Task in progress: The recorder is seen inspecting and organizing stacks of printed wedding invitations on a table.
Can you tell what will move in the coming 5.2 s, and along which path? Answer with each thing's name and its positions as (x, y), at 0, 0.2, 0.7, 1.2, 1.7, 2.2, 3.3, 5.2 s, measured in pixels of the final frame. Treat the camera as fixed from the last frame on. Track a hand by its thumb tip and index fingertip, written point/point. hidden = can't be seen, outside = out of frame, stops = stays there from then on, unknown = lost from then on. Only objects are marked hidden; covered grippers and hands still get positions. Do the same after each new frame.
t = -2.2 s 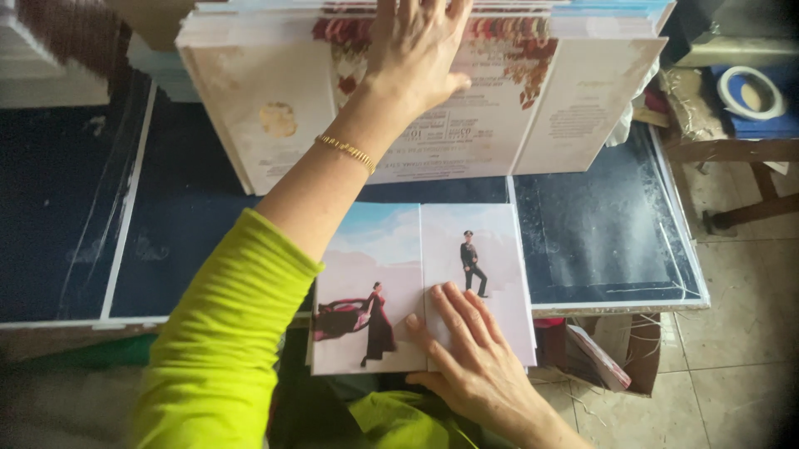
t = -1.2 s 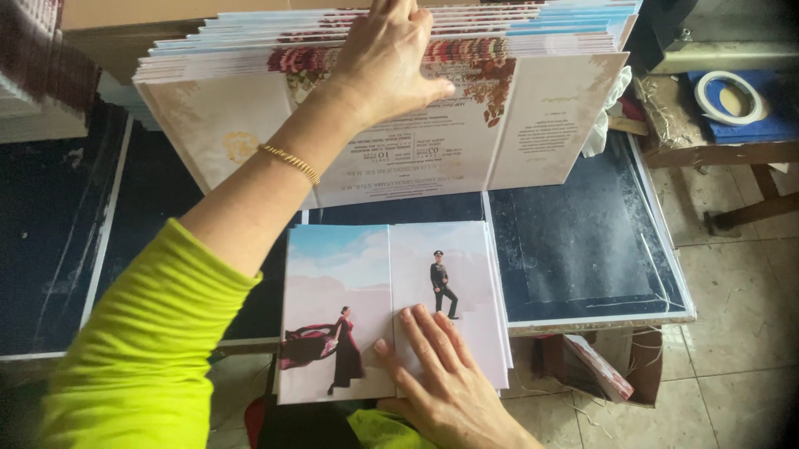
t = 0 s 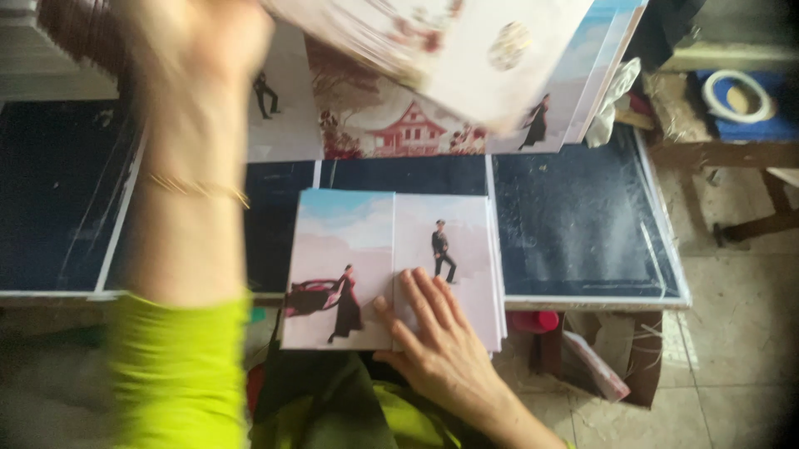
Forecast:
bunch of open wedding invitations: (418, 44) (336, 67) (362, 113) (362, 113) hidden hidden hidden hidden
gatefold wedding invitation: hidden hidden (380, 112) (391, 113) (413, 109) (398, 109) (399, 270) (409, 278)
gatefold wedding invitation: hidden hidden hidden hidden (201, 123) (201, 123) (201, 123) (332, 93)
left hand: outside (254, 75)/(257, 54) (334, 112)/(356, 112) (260, 153)/(188, 138) (381, 124)/(339, 106) (332, 89)/(294, 35) (328, 264)/(294, 278) (287, 36)/(272, 32)
right hand: (376, 359)/(378, 298) (377, 358)/(377, 296) (383, 356)/(380, 296) (383, 353)/(378, 298) (384, 357)/(380, 300) (387, 356)/(385, 297) (394, 391)/(410, 276) (390, 378)/(410, 282)

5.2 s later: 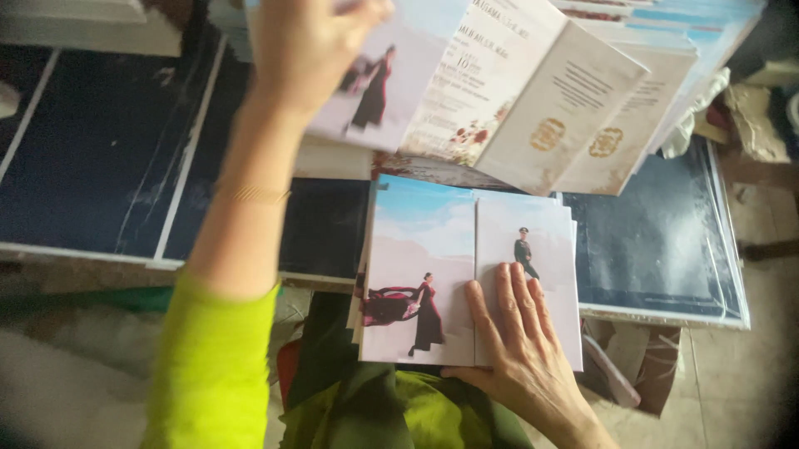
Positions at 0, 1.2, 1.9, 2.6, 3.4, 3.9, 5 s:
stack of folded wedding invitations: (469, 277) (471, 268) (486, 273) (499, 203) (527, 178) (525, 181) (438, 312)
gatefold wedding invitation: (443, 75) (471, 265) hidden hidden hidden hidden hidden
left hand: (390, 9)/(372, 3) (398, 220)/(369, 211) (433, 244)/(428, 202) (410, 269)/(363, 153) (478, 282)/(524, 50) (392, 252)/(366, 84) (439, 368)/(445, 361)
right hand: (445, 374)/(476, 280) (512, 323)/(507, 277) (544, 299)/(576, 250) (523, 276)/(526, 241) (509, 279)/(524, 220) (613, 270)/(624, 180) (491, 398)/(519, 354)

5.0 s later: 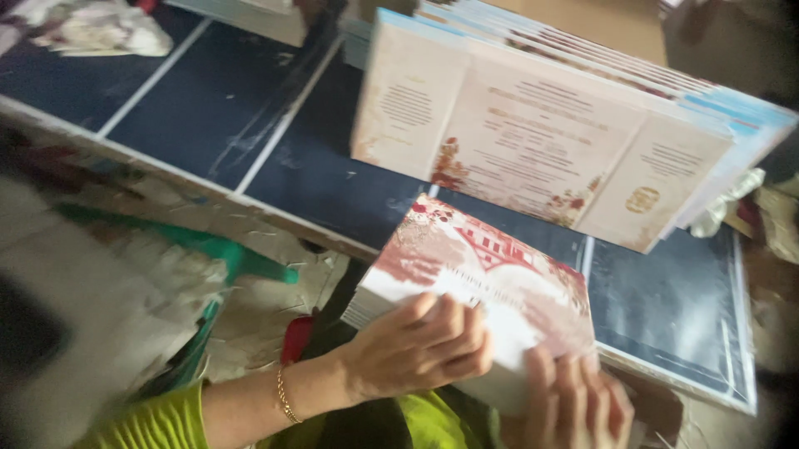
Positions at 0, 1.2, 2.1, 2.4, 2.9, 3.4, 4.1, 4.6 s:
stack of folded wedding invitations: (481, 293) (348, 179) outside hidden hidden hidden hidden hidden
gatefold wedding invitation: (537, 140) (537, 140) (537, 140) (535, 115) (540, 128) (494, 259) (490, 262) (492, 273)
left hand: (473, 341)/(483, 331) (299, 263)/(285, 227) outside (362, 107)/(349, 85) (388, 127)/(373, 107) (450, 252)/(439, 237) (493, 284)/(496, 235) (423, 134)/(397, 84)
right hand: (508, 389)/(546, 349) (412, 235)/(407, 186) (366, 252)/(357, 225) (605, 221)/(644, 206) (635, 217)/(683, 212) (534, 327)/(558, 290) (477, 343)/(504, 275) (459, 329)/(475, 287)

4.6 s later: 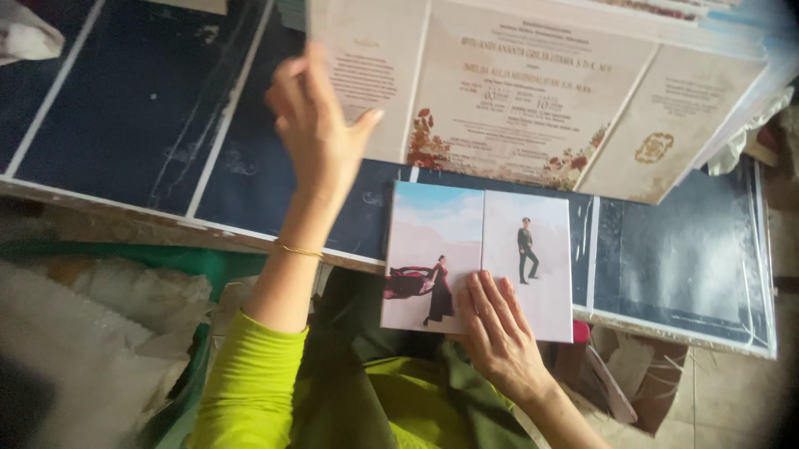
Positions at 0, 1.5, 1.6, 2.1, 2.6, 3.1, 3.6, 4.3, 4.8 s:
gatefold wedding invitation: (518, 100) (528, 113) (551, 131) (455, 249) (463, 252) (462, 261) stops
gatefold wedding invitation: hidden (506, 100) (506, 100) (506, 100) (506, 100) (506, 100) (524, 86) (556, 94) (564, 154)
left hand: (380, 117)/(337, 61) (426, 118)/(413, 113) (421, 153)/(407, 150) (373, 253)/(362, 255) (396, 257)/(363, 253) (429, 200)/(426, 164) (367, 125)/(312, 89) (520, 124)/(484, 38) (481, 141)/(470, 140)
right hand: (452, 331)/(463, 287) (450, 337)/(464, 292) (450, 331)/(467, 285) (598, 333)/(612, 312) (459, 332)/(470, 285) (449, 332)/(461, 278) (446, 330)/(460, 276) (444, 332)/(462, 276) (445, 333)/(463, 283)

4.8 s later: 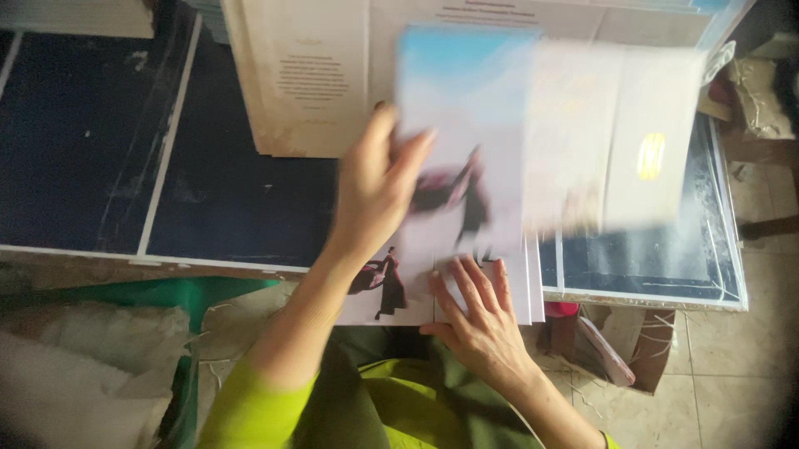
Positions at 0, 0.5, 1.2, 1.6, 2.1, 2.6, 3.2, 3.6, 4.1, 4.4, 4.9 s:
gatefold wedding invitation: (512, 137) (408, 256) (420, 243) (419, 243) (421, 242) (424, 247) (420, 244) (420, 244) (420, 244) (420, 244) hidden
gatefold wedding invitation: (362, 69) (362, 69) (362, 69) (362, 69) (362, 69) (362, 69) (501, 76) (476, 193) (519, 262) (459, 249) (420, 245)
left hand: (429, 133)/(420, 134) (327, 235)/(323, 245) (371, 231)/(335, 196) (435, 217)/(415, 158) (432, 214)/(422, 165) (429, 213)/(430, 183) (348, 108)/(273, 76) (323, 213)/(271, 65) (519, 258)/(493, 181) (465, 251)/(463, 188) (435, 254)/(420, 194)
right hand: (424, 330)/(436, 278) (543, 338)/(548, 323) (425, 324)/(430, 267) (433, 322)/(432, 267) (436, 322)/(427, 276) (410, 323)/(421, 277) (412, 326)/(422, 281) (423, 330)/(434, 296) (449, 330)/(434, 299) (435, 329)/(427, 296) (569, 337)/(577, 296)

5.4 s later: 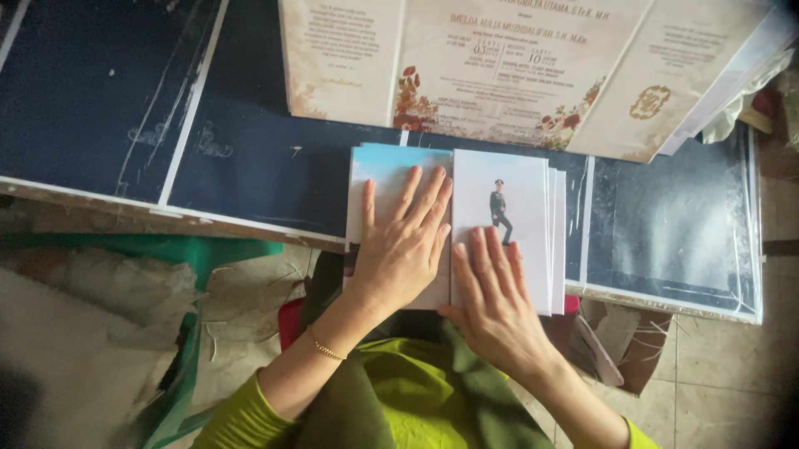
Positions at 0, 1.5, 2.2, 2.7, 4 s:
gatefold wedding invitation: (512, 60) (514, 44) (497, 51) (523, 48) (442, 231)
left hand: (444, 231)/(443, 192) (341, 83)/(285, 55) (469, 128)/(441, 39) (428, 56)/(395, 56) (366, 225)/(339, 235)
right hand: (441, 309)/(463, 245) (425, 311)/(454, 249) (426, 313)/(454, 248) (424, 315)/(455, 251) (446, 310)/(457, 248)

